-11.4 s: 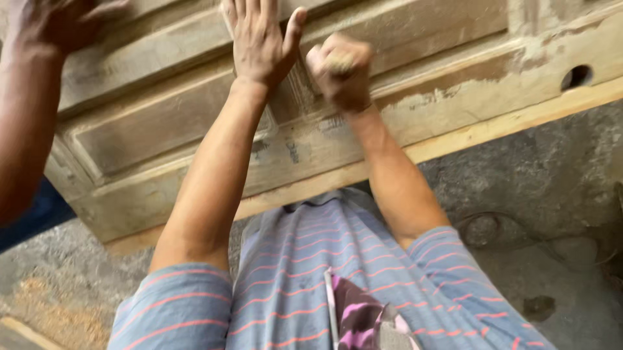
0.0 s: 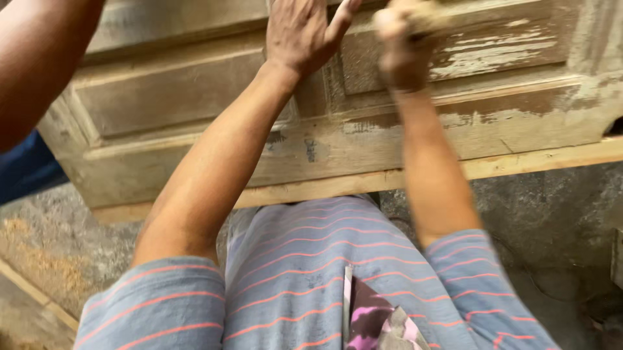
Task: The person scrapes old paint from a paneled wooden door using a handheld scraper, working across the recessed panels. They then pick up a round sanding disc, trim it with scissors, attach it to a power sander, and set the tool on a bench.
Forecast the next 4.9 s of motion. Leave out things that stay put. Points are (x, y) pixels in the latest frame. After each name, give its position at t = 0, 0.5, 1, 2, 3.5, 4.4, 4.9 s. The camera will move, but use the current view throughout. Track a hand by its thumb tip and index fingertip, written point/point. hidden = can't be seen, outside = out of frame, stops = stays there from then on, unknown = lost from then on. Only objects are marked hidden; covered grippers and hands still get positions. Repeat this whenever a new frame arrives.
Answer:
handheld paint scraper: (421, 21) (384, 76) outside (540, 115) (611, 26) outside outside
right hand: (412, 8)/(412, 31) (372, 55)/(377, 69) (598, 94)/(597, 105) (488, 118)/(511, 106) (565, 24)/(571, 22) outside outside/(509, 3)

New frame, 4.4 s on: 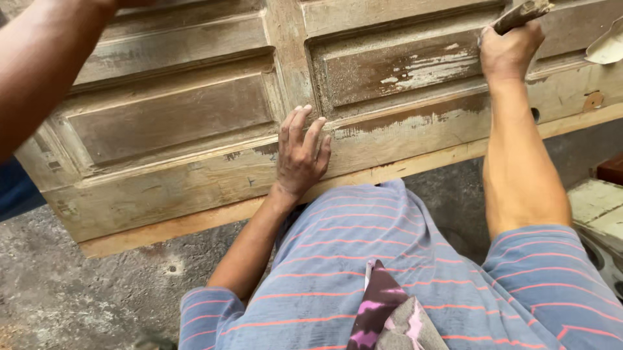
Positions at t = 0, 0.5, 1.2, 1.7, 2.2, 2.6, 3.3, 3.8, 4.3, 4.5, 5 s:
handheld paint scraper: (516, 17) (463, 21) (474, 18) (508, 16) (476, 16) (502, 15) (411, 33) (487, 23) (450, 21) (403, 36) (470, 18)
left hand: (329, 136)/(323, 118) (327, 136)/(321, 118) (328, 134)/(321, 116) (325, 131)/(319, 115) (325, 132)/(319, 116) (335, 105)/(324, 79) (335, 109)/(328, 84) stops
right hand: (473, 23)/(467, 27) (444, 23)/(438, 33) (443, 14)/(442, 22) (449, 24)/(451, 27) (451, 19)/(446, 28) (444, 26)/(440, 38) (405, 34)/(402, 43) (443, 30)/(442, 35) (419, 33)/(419, 37) (403, 35)/(398, 48) (425, 29)/(423, 45)

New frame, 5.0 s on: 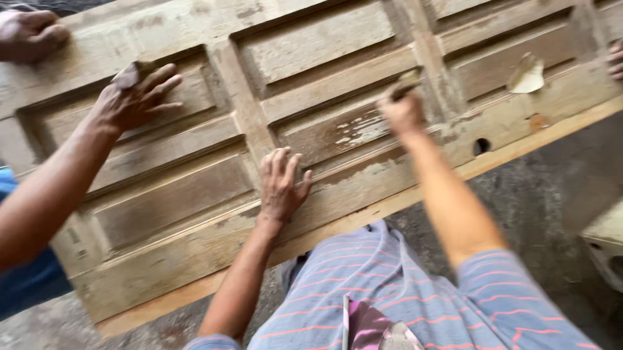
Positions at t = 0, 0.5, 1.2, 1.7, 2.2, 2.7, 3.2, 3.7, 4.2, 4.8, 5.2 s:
handheld paint scraper: (404, 86) (414, 78) (414, 104) (416, 183) (525, 169) (567, 151) (580, 111) (548, 116) (556, 122) (501, 112) (514, 132)
curled cream sandpaper piece: (527, 75) (527, 75) (527, 75) (527, 75) (527, 75) (508, 76) (377, 125) (385, 123) stops
left hand: (309, 173)/(298, 154) (309, 173)/(297, 155) (307, 173)/(296, 156) (294, 172)/(285, 157) (444, 124)/(435, 103) (486, 86)/(479, 78) (363, 136)/(360, 134) (513, 138)/(497, 136) (501, 137)/(495, 143) (441, 138)/(438, 141) (447, 126)/(439, 131)
right hand: (373, 100)/(375, 111) (386, 86)/(383, 95) (393, 106)/(392, 109) (398, 178)/(399, 177) (497, 158)/(503, 157) (536, 144)/(541, 141) (549, 113)/(550, 115) (517, 129)/(521, 124) (561, 124)/(548, 122) (503, 115)/(510, 105) (515, 137)/(513, 129)

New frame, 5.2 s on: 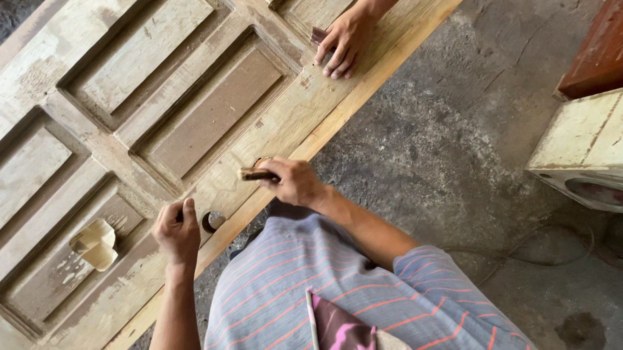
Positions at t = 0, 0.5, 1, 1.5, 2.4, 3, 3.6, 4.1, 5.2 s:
handheld paint scraper: (259, 175) (271, 166) (203, 175) (193, 164) hidden hidden hidden hidden hidden
left hand: (190, 200)/(188, 206) (177, 220)/(175, 218) (172, 236)/(170, 233) (253, 218)/(246, 229) (519, 80)/(514, 81) outside outside outside outside
right hand: (259, 181)/(260, 170) (268, 172)/(272, 160) (216, 169)/(201, 162) (319, 209)/(315, 206) (587, 111)/(594, 116) outside outside outside outside

